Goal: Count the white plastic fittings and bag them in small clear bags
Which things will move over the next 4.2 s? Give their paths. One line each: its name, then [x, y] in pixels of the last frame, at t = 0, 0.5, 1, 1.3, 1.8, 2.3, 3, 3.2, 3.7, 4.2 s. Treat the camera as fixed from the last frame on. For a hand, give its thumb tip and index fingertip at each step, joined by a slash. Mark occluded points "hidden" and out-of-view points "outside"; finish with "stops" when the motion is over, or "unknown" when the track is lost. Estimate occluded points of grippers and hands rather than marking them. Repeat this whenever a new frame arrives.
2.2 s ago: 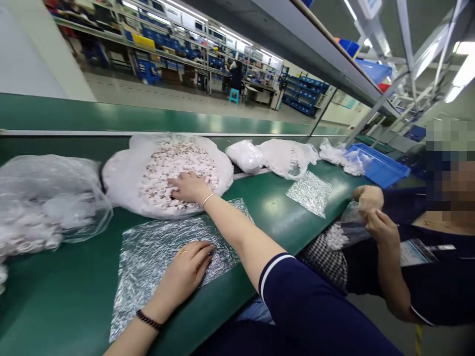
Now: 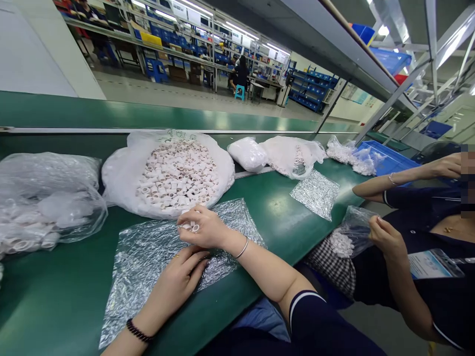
handful of white plastic fittings: [191, 226] [185, 231] [185, 233] [186, 234] [190, 240] stops
right hand: [179, 230]/[175, 226] [175, 239]/[172, 240] [176, 240]/[169, 243] [176, 243]/[172, 239] [176, 244]/[177, 240] [173, 248]/[180, 238] stops

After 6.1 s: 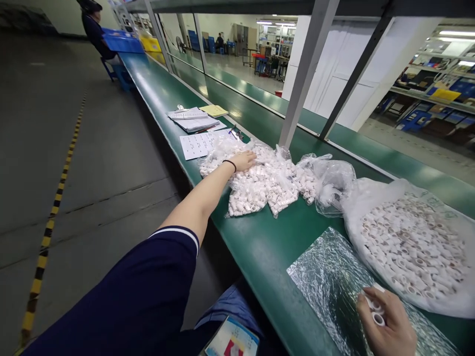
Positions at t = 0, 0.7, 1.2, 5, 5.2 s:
handful of white plastic fittings: [376, 311] [399, 317] [367, 302] [369, 310] [363, 296]
right hand: [359, 297]/[365, 293] [380, 299]/[382, 297] [352, 294]/[351, 285] [412, 316]/[401, 303] [451, 328]/[439, 316]

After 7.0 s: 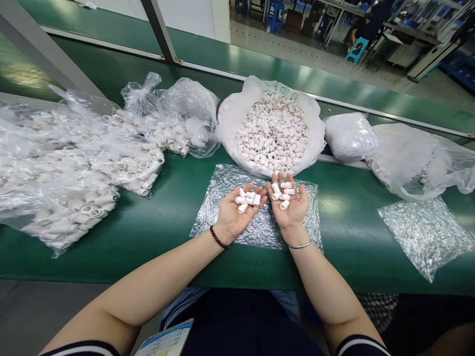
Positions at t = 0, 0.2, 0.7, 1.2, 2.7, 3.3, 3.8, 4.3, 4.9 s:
handful of white plastic fittings: [253, 199] [253, 198] [256, 201] [249, 197] [252, 197] [252, 196] [240, 192] [256, 196] [256, 196]
left hand: [241, 187]/[252, 185] [240, 186]/[251, 185] [244, 188]/[255, 188] [239, 186]/[251, 184] [235, 181]/[255, 176] [246, 200]/[253, 174] [218, 177]/[241, 172] [218, 178]/[237, 171] [250, 193]/[260, 183]
right hand: [302, 184]/[290, 176] [298, 184]/[286, 180] [294, 185]/[281, 180] [298, 186]/[288, 182] [270, 199]/[272, 199] [259, 203]/[262, 199] [279, 188]/[273, 185] [245, 221]/[254, 184] [250, 212]/[259, 182]

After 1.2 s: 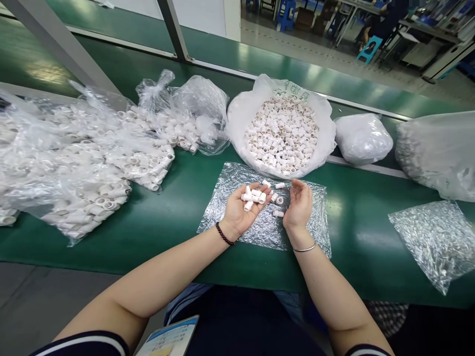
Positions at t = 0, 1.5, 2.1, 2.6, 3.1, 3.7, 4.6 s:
handful of white plastic fittings: [256, 197] [259, 196] [259, 195] [247, 191] [264, 196] stops
left hand: [247, 185]/[258, 184] [243, 180]/[263, 176] [254, 199]/[260, 173] [226, 175]/[249, 171] [226, 176]/[246, 170] [258, 192]/[267, 182] [274, 244]/[277, 237]
right hand: [307, 187]/[297, 183] [277, 199]/[280, 200] [266, 202]/[269, 199] [287, 188]/[281, 185] [252, 220]/[262, 183] [257, 211]/[267, 181] [277, 165]/[276, 151]

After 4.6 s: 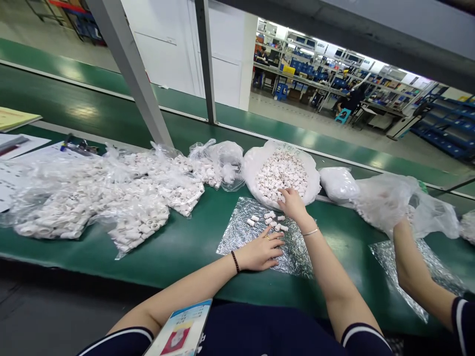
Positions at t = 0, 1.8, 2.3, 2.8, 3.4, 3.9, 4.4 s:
handful of white plastic fittings: hidden hidden hidden hidden [273, 190] [279, 179] [272, 236]
right hand: [278, 201]/[277, 191] [270, 189]/[274, 184] [271, 192]/[276, 187] [270, 192]/[275, 187] [269, 191]/[273, 186] [276, 180]/[277, 176] [269, 241]/[267, 239]

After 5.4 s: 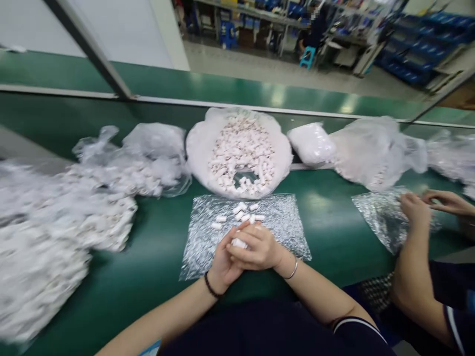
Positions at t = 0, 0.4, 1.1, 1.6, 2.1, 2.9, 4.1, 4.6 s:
handful of white plastic fittings: [240, 241] [239, 240] [235, 240] [239, 242] [243, 245] [251, 254] [252, 256] [250, 251]
left hand: [238, 231]/[250, 222] [235, 229]/[246, 221] [232, 225]/[241, 218] [237, 228]/[242, 225] [239, 229]/[251, 222] [247, 237]/[259, 234] [250, 239]/[263, 237] [244, 237]/[256, 228]
right hand: [229, 263]/[225, 253] [231, 257]/[223, 246] [237, 251]/[231, 239] [234, 248]/[236, 237] [283, 218]/[279, 222] [298, 216]/[291, 204] [295, 219]/[289, 208] [270, 232]/[259, 221]

